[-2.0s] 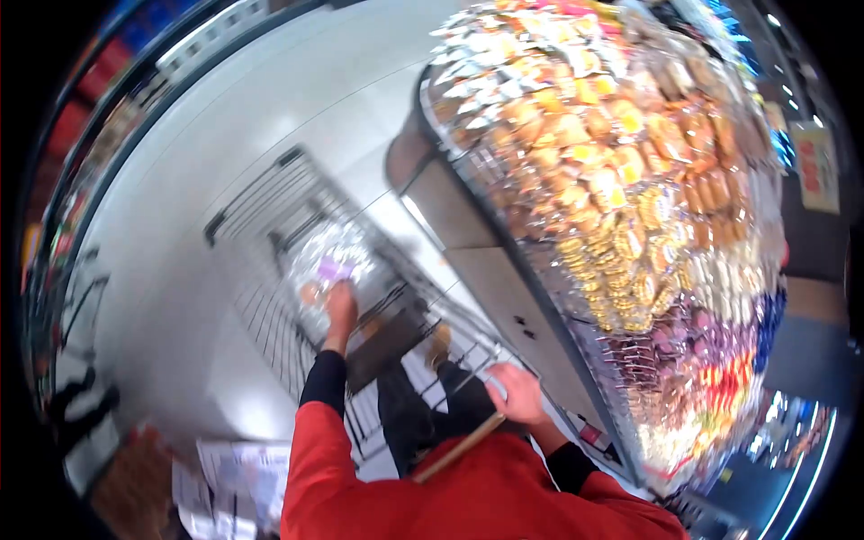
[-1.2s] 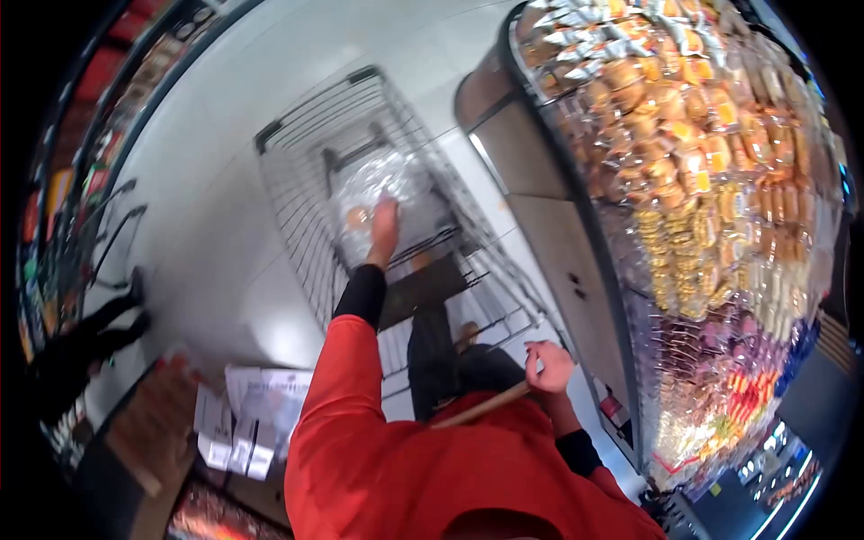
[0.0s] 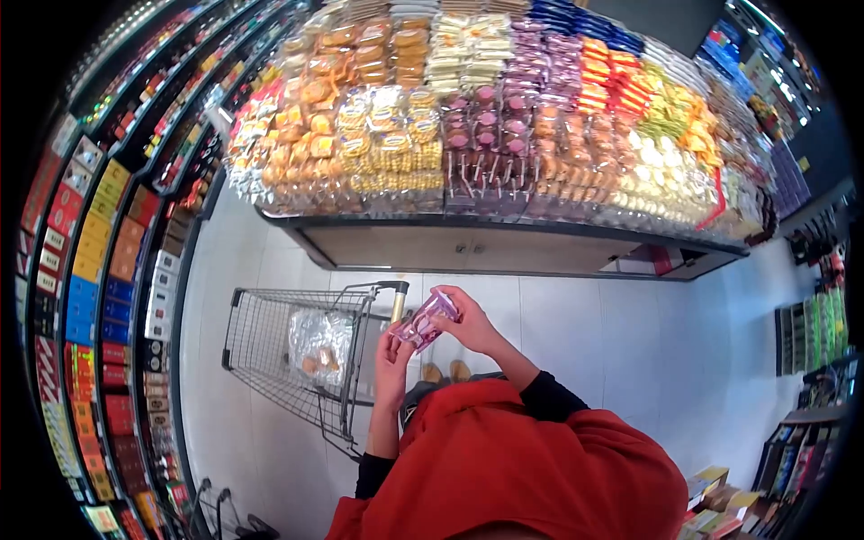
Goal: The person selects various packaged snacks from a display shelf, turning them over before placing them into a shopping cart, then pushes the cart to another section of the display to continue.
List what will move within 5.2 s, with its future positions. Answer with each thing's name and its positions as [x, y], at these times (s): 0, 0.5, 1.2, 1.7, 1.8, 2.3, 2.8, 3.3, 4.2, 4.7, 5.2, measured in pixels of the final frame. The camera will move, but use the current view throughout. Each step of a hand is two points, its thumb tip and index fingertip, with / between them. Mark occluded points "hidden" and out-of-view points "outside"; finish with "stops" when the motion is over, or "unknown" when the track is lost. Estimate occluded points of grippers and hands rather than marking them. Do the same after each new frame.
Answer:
purple snack packet: [428, 319] [461, 302] [498, 206] [564, 44] [561, 45] hidden hidden hidden hidden hidden hidden
wrapped bun with yellow label: hidden hidden hidden hidden hidden [324, 357] [324, 357] [319, 353] [307, 278] [394, 231] [373, 231]
left hand: [407, 341]/[401, 322] [443, 317]/[437, 295] [481, 230]/[472, 214] [442, 238]/[437, 234] [436, 254]/[432, 253] [373, 302]/[368, 297] [338, 363]/[332, 364] [324, 352]/[313, 349] [324, 279]/[290, 288] [412, 237]/[376, 235] [376, 251]/[348, 242]
right hand: [434, 320]/[433, 294] [479, 312]/[484, 295] [518, 209]/[516, 197] [562, 51]/[566, 55] [552, 51]/[563, 55] [541, 52]/[552, 45] [377, 310]/[369, 310] [387, 305]/[382, 309] [379, 298]/[379, 297] [417, 200]/[396, 212] [378, 229]/[369, 211]

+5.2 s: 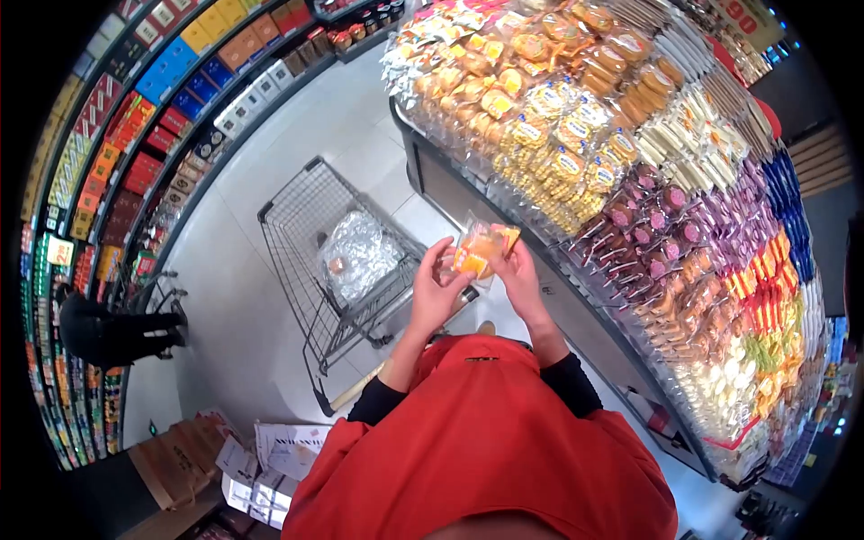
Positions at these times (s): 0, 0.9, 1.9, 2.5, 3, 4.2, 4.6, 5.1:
wire shopping cart: [340, 270] [340, 270] [340, 270] [340, 270] [343, 260] [364, 286] stops
wrapped bun with yellow label: [482, 250] [485, 67] hidden hidden hidden hidden hidden hidden
small brown cake in clear wrapper: [335, 266] [335, 266] [335, 266] [340, 273] [331, 237] [522, 301] [506, 315] [514, 329]
left hand: [470, 272]/[451, 239] [410, 315]/[405, 306] [342, 281]/[336, 275] [342, 276]/[337, 267] [321, 243]/[333, 233] [504, 328]/[502, 295] [492, 327]/[490, 302] [498, 336]/[501, 318]
right hand: [489, 257]/[495, 226] [486, 74]/[501, 63] [437, 165]/[449, 141] [426, 288]/[424, 276] [420, 285]/[415, 277] [539, 311]/[539, 301] [530, 326]/[532, 317] [529, 348]/[531, 335]

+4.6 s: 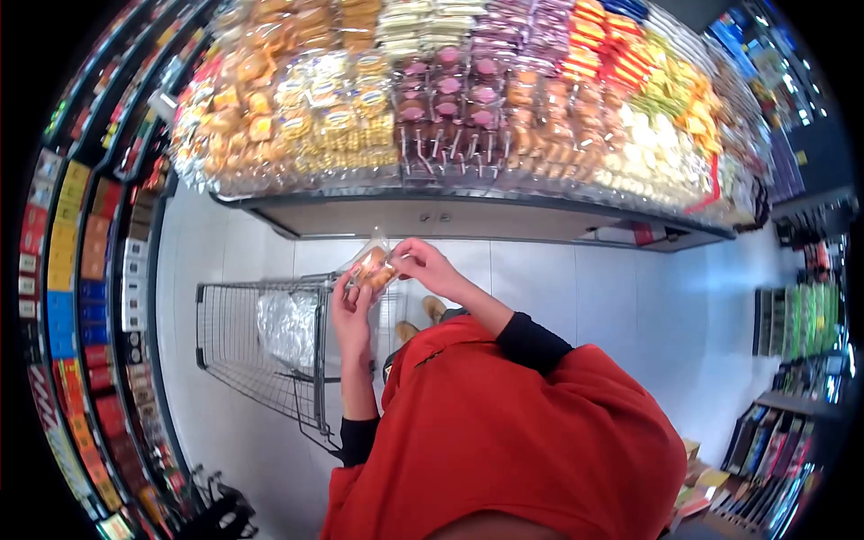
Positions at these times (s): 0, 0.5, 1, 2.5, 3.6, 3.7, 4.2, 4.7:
wire shopping cart: [277, 344] [277, 344] [277, 344] [292, 321] [264, 396] [260, 400] [229, 401] [203, 406]
small brown cake in clear wrapper: [374, 267] [394, 272] [418, 236] [526, 89] hidden hidden hidden hidden
left hand: [366, 286]/[353, 270] [382, 288]/[377, 274] [402, 255]/[399, 238] [370, 363]/[341, 349] [350, 408]/[313, 401] [347, 413]/[311, 405] [317, 423]/[284, 417] [288, 439]/[259, 429]
right hand: [397, 258]/[397, 250] [416, 275]/[412, 264] [444, 236]/[438, 228] [520, 121]/[528, 90] [352, 373]/[313, 360] [348, 381]/[317, 367] [317, 400]/[300, 381] [290, 419]/[277, 397]

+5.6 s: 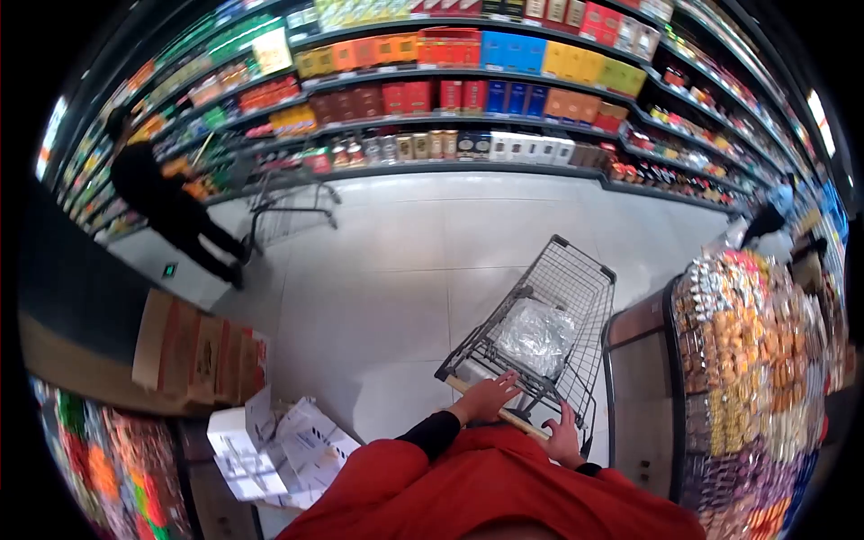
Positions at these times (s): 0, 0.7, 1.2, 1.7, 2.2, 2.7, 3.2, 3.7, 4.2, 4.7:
wire shopping cart: [537, 335] [564, 318] [531, 310] [540, 308] [558, 305] [575, 291] [589, 288] [624, 326] [640, 343] [642, 357]
left hand: [500, 412]/[520, 388] [492, 376]/[507, 355] [437, 332]/[456, 325] [445, 290]/[461, 289] [478, 247]/[495, 253] [535, 226]/[546, 235] [580, 229]/[585, 231] [608, 257]/[608, 258] [624, 279]/[622, 279] [632, 291]/[637, 296]
right hand: [533, 434]/[549, 426] [515, 401]/[533, 402] [447, 367]/[466, 377] [436, 324]/[452, 340] [460, 267]/[471, 290] [510, 234]/[512, 254] [548, 231]/[544, 247] [587, 253]/[582, 270] [608, 275]/[603, 290] [617, 283]/[621, 297]

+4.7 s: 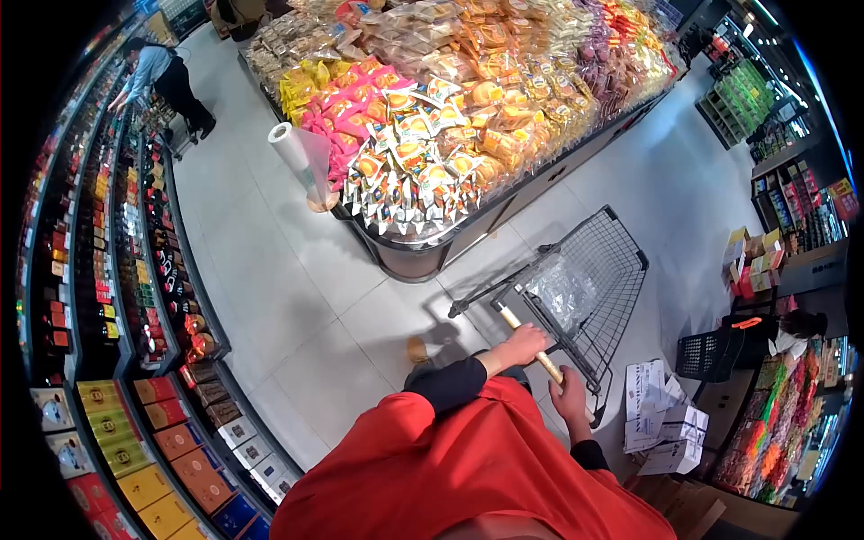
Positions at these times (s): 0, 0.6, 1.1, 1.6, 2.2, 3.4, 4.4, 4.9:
wire shopping cart: [574, 294] [603, 276] [625, 239] [607, 230] [617, 194] stops
wrapped bun with yellow label: hidden hidden hidden [513, 117] [513, 117] [548, 151] [518, 145] [521, 146]
left hand: [532, 352]/[538, 344] [557, 322]/[548, 300] [586, 265]/[582, 247] [589, 225]/[593, 217] [513, 119]/[504, 97] [542, 158]/[526, 142] [518, 139]/[503, 124] [519, 144]/[505, 132]
right hand: [551, 382]/[563, 370] [575, 347]/[580, 352] [592, 304]/[598, 309] [589, 294]/[595, 298] [553, 154]/[555, 142] [560, 145]/[554, 137] [541, 141]/[538, 136] [544, 136]/[541, 131]

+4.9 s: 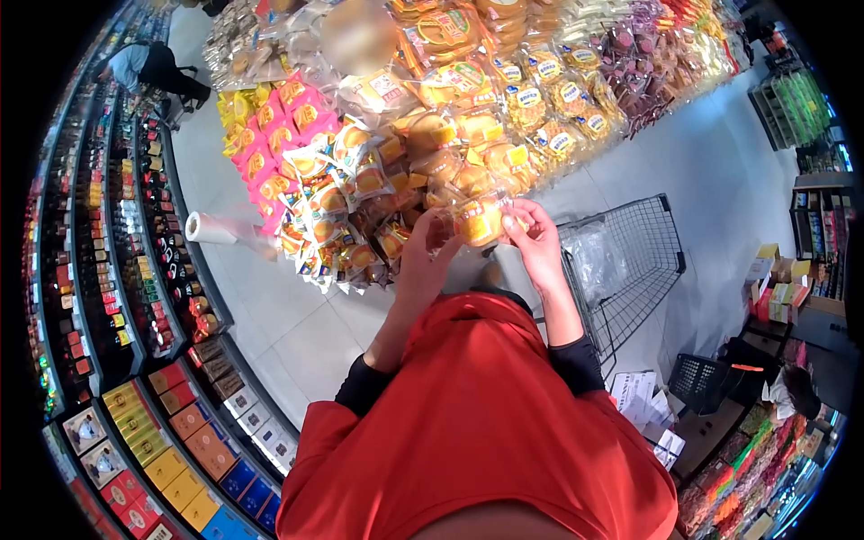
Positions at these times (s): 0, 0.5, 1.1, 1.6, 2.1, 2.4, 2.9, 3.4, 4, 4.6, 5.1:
wrapped bun with yellow label: [477, 221] [486, 224] [480, 209] [476, 225] [537, 163] [500, 146] [489, 152] stops
white and orange snack packet: [351, 143] [351, 143] [351, 143] [351, 143] [351, 143] [351, 143] [351, 143] [349, 144] [286, 151] [308, 160] [310, 162]
left hand: [460, 239]/[447, 211] [466, 246]/[459, 223] [462, 231]/[448, 202] [472, 245]/[464, 215] [455, 225]/[447, 194] [465, 224]/[452, 183] [467, 227]/[443, 187] [368, 180]/[336, 154] [284, 174]/[260, 155] [292, 194]/[271, 183] [306, 188]/[272, 176]
right hand: [507, 219]/[508, 202] [510, 226]/[512, 208] [513, 222]/[515, 203] [497, 241]/[498, 211] [555, 178]/[557, 176] [518, 156]/[527, 153] [494, 170]/[511, 150] [504, 169]/[530, 144] [396, 221]/[388, 191] [365, 189]/[348, 175] [360, 167]/[344, 157]

